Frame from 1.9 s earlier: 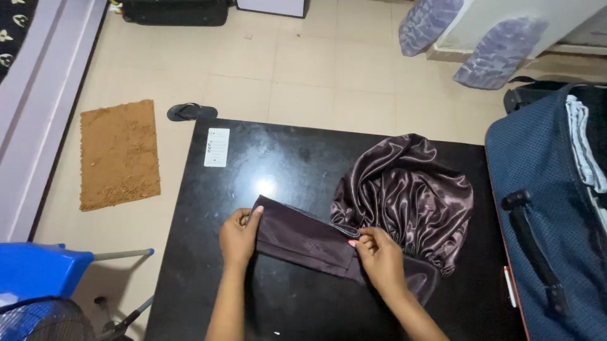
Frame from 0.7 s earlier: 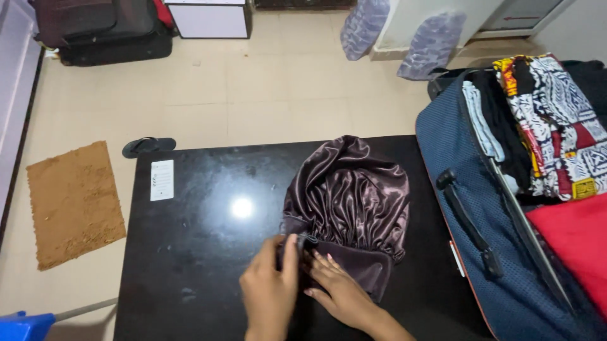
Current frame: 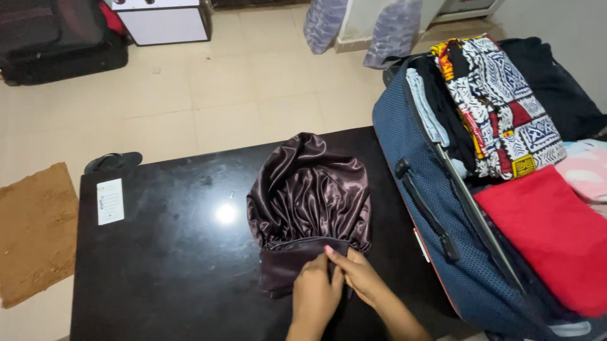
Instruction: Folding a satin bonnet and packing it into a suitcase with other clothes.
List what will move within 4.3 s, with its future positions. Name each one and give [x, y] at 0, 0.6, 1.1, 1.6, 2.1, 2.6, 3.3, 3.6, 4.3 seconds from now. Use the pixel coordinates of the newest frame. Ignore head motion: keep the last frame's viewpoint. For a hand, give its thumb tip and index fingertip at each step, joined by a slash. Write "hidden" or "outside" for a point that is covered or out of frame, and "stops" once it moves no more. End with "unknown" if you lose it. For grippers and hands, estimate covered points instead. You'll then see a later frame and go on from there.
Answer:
left hand: [337, 266]/[328, 262] [280, 250]/[252, 238] [309, 285]/[309, 258] [306, 309]/[304, 263] [281, 295]/[287, 262] [269, 278]/[283, 257] [290, 314]/[283, 285] [272, 234]/[259, 216] [265, 178]/[265, 172]
right hand: [330, 251]/[322, 250] [322, 271]/[346, 249] [314, 296]/[306, 266] [328, 316]/[310, 267] [342, 286]/[314, 263] [345, 312]/[323, 270] [343, 318]/[331, 288] [353, 206]/[363, 189] [338, 163]/[338, 157]

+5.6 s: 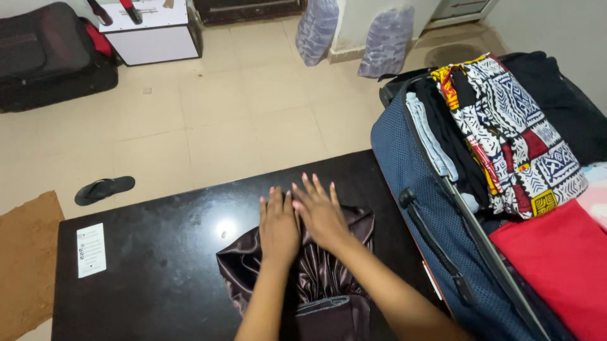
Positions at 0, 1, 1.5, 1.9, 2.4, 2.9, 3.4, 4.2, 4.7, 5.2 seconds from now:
dark purple satin bonnet: [299, 275] [299, 255] [302, 269] [300, 278] [306, 281] [312, 312] [310, 313] [286, 308] [287, 328] [286, 328]
left hand: [296, 208]/[287, 191] [217, 247]/[192, 249] [232, 248]/[223, 252] [246, 256]/[239, 253] [237, 273]/[238, 243] [284, 282]/[279, 215] [278, 272]/[283, 254] [266, 280]/[278, 254] [273, 309]/[287, 281] [276, 330]/[292, 300]
right hand: [297, 205]/[295, 187] [352, 204]/[368, 195] [280, 257]/[279, 226] [280, 259]/[281, 230] [316, 233]/[312, 207] [339, 252]/[318, 243] [334, 256]/[307, 232] [326, 256]/[302, 236] [315, 340]/[308, 293] [305, 340]/[305, 286]

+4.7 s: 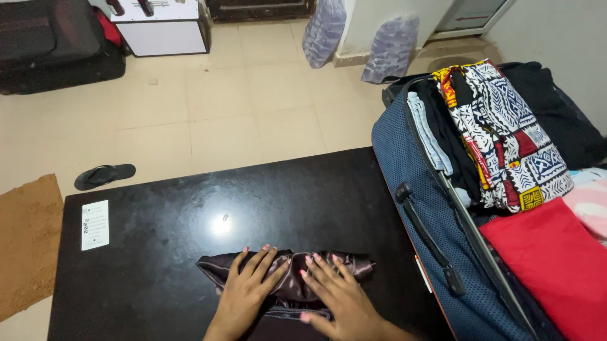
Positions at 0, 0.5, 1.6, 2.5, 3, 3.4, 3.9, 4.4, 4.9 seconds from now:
dark purple satin bonnet: [287, 287] [286, 288] [266, 262] [261, 263] [258, 262] [261, 265] [269, 269] [277, 270] [278, 268]
left hand: [270, 284]/[285, 258] [272, 304]/[288, 277] [282, 252]/[270, 228] [308, 262]/[310, 234] [302, 269]/[302, 250] [199, 253]/[170, 264] [239, 266]/[236, 237] [242, 250]/[211, 230] [245, 260]/[239, 249]
right hand: [309, 315]/[304, 271] [298, 315]/[302, 264] [317, 227]/[331, 204] [317, 226]/[329, 203] [286, 247]/[297, 215] [274, 250]/[296, 215] [271, 250]/[293, 215] [304, 234]/[324, 206] [302, 249]/[309, 227]

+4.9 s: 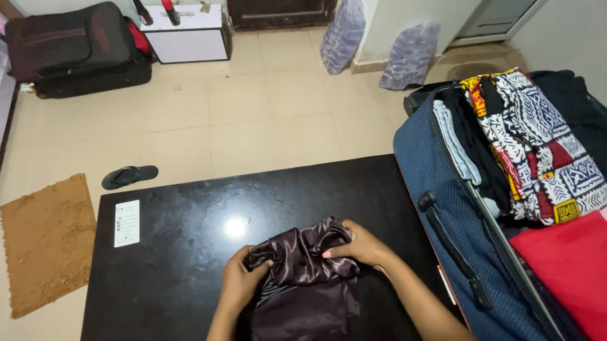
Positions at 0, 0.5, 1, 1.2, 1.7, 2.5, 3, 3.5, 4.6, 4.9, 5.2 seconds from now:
dark purple satin bonnet: [303, 275] [302, 246] [302, 258] [301, 261] [299, 268] [305, 256] [310, 295] [300, 297] [312, 298] [322, 297] [328, 293]
left hand: [271, 265]/[265, 254] [269, 228]/[264, 227] [259, 250]/[261, 247] [258, 264]/[263, 252] [280, 306]/[288, 272] [272, 272]/[283, 249] [278, 282]/[264, 277] [260, 295]/[280, 286] [290, 290]/[311, 271] [319, 306]/[311, 271] [309, 302]/[304, 268]
right hand: [327, 256]/[333, 234] [329, 234]/[319, 215] [330, 237]/[328, 230] [328, 258]/[325, 246] [329, 314]/[323, 253] [333, 271]/[315, 238] [321, 273]/[320, 253] outside/[316, 281] [319, 300]/[327, 284] [319, 292]/[332, 274] [350, 270]/[352, 237]

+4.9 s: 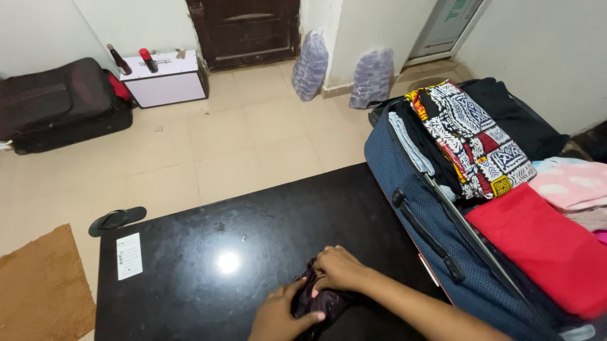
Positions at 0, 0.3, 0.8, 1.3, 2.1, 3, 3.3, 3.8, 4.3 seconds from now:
dark purple satin bonnet: [319, 299] [323, 295] [336, 287] [362, 278] [384, 242] [414, 229] [402, 221] [383, 223] [424, 203]
left hand: [317, 308]/[306, 278] [308, 307]/[300, 278] [320, 303]/[304, 270] [359, 283]/[342, 255] [391, 277]/[372, 237] [396, 239]/[394, 224] [396, 218]/[384, 208] [346, 195]/[352, 191] [388, 198]/[361, 172]
right hand: [315, 295]/[324, 278] [339, 270]/[338, 243] [354, 285]/[375, 247] [369, 252]/[360, 247] [386, 185]/[377, 175] [416, 184]/[413, 163] [415, 181]/[408, 160] [445, 296]/[415, 212] [448, 193]/[429, 176]

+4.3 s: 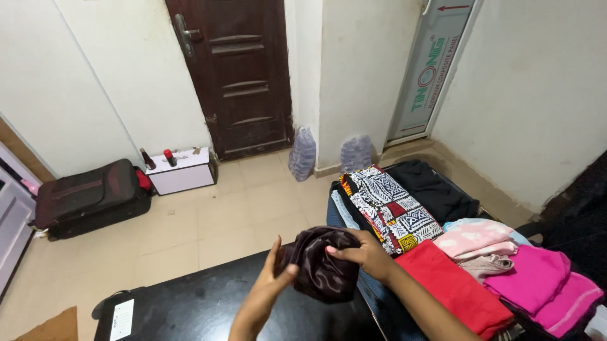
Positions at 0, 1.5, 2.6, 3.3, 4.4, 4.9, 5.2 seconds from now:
dark purple satin bonnet: [321, 263] [315, 243] [335, 222] [376, 230] [483, 201] [465, 210] [468, 212]
left hand: [288, 259]/[283, 241] [300, 224]/[292, 224] [322, 207]/[318, 203] [359, 214]/[356, 207] [464, 185]/[457, 188] [446, 203]/[438, 201] [447, 212]/[439, 211]
right hand: [330, 253]/[323, 241] [321, 233]/[323, 201] [340, 202]/[337, 203] [381, 211]/[383, 199] [485, 178]/[476, 178] [468, 191]/[463, 193] [475, 196]/[477, 201]

